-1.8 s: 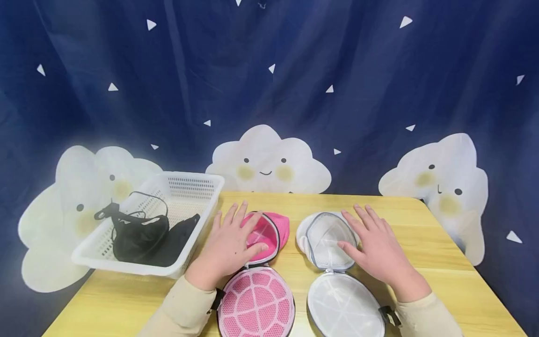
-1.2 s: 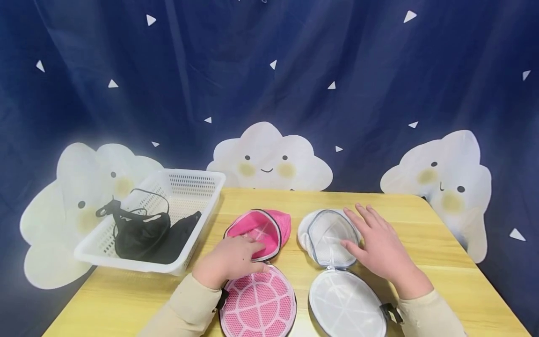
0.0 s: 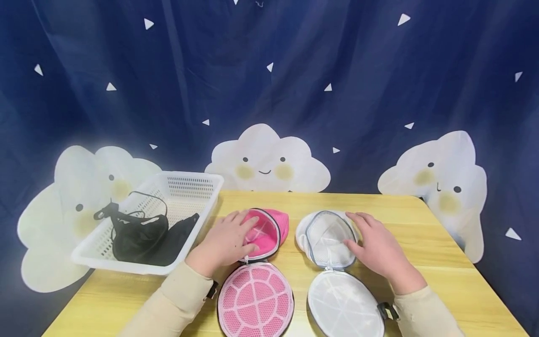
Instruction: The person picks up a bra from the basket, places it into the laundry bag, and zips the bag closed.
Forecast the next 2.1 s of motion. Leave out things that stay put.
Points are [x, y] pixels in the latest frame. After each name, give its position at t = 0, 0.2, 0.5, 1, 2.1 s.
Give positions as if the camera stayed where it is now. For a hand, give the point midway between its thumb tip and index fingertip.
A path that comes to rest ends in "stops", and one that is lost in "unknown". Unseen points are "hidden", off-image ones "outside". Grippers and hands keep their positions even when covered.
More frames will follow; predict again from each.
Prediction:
left hand: [256, 234] [256, 229] [252, 224] [228, 211] [147, 195]
right hand: [346, 228] [348, 226] [350, 235] stops

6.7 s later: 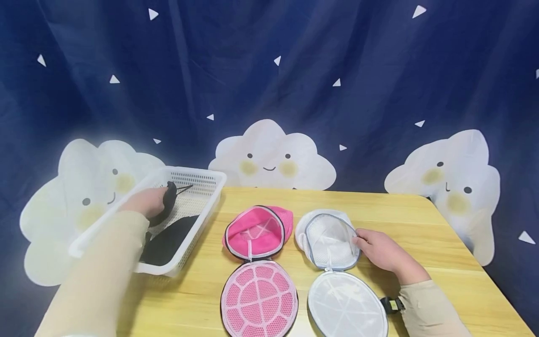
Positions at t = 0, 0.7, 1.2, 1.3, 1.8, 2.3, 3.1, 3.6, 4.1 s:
black bra with thin straps: [167, 202] [187, 184] [213, 174] [221, 176] [242, 180] [283, 190] [333, 223] [340, 234] [343, 228]
left hand: [162, 201] [184, 182] [209, 176] [215, 179] [239, 185] [280, 196] [332, 225] [338, 237] [338, 231]
right hand: [351, 240] [352, 243] [352, 244] [352, 244] [352, 243] [352, 243] [350, 231] stops

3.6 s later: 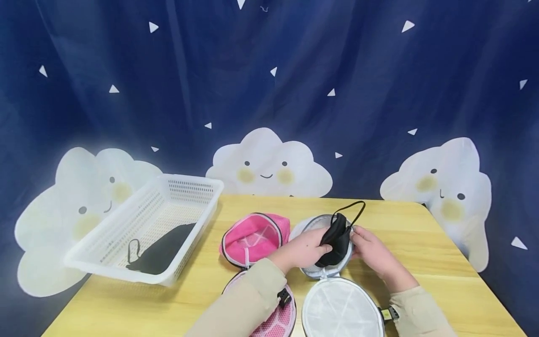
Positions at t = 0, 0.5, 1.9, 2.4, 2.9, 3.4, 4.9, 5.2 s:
white mesh laundry bag: [328, 270] [331, 267] [335, 263] stops
right hand: [345, 236] [346, 235] [353, 229] stops

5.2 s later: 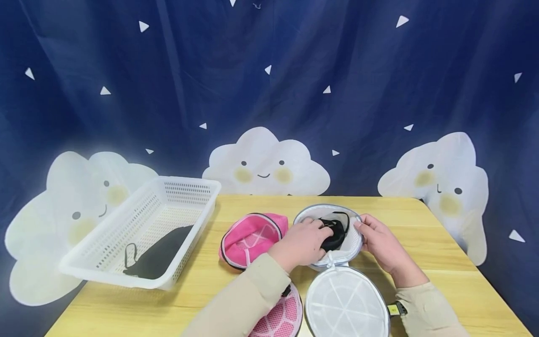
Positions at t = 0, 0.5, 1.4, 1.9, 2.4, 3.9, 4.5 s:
white mesh laundry bag: [334, 258] [335, 258] [332, 259] [330, 259] [329, 259] [326, 253] [328, 247]
left hand: [327, 243] [315, 230] [300, 238] [301, 236] [299, 235] [294, 215] [294, 212]
right hand: [353, 227] [352, 227] [349, 226] [344, 231] [345, 232] [353, 219] [358, 215]

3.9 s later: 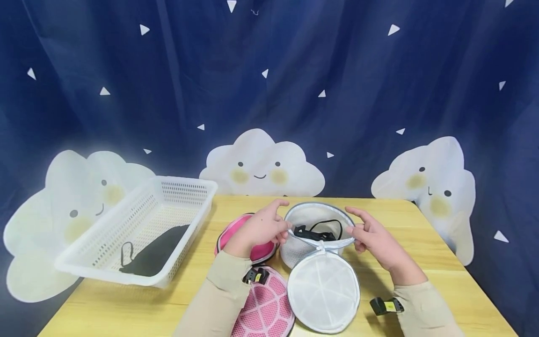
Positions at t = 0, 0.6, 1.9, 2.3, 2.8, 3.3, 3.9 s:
left hand: [289, 214] [289, 212] [292, 225] [290, 242] [298, 274] [309, 284] [310, 268]
right hand: [346, 219] [351, 216] [356, 233] [356, 239] [354, 238] stops

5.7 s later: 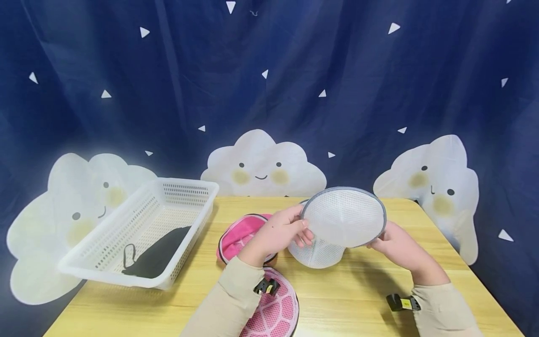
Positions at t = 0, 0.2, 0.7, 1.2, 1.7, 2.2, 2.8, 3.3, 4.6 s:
white mesh laundry bag: [330, 232] [329, 230] [327, 228] [325, 228] [323, 227] [322, 231] [321, 234] stops
left hand: [310, 223] [309, 220] [306, 217] [303, 217] [299, 211] [299, 208] [301, 222] stops
right hand: [364, 239] [360, 240] [357, 236] [355, 233] [353, 232] [354, 231] [353, 223] [354, 222] [327, 242]

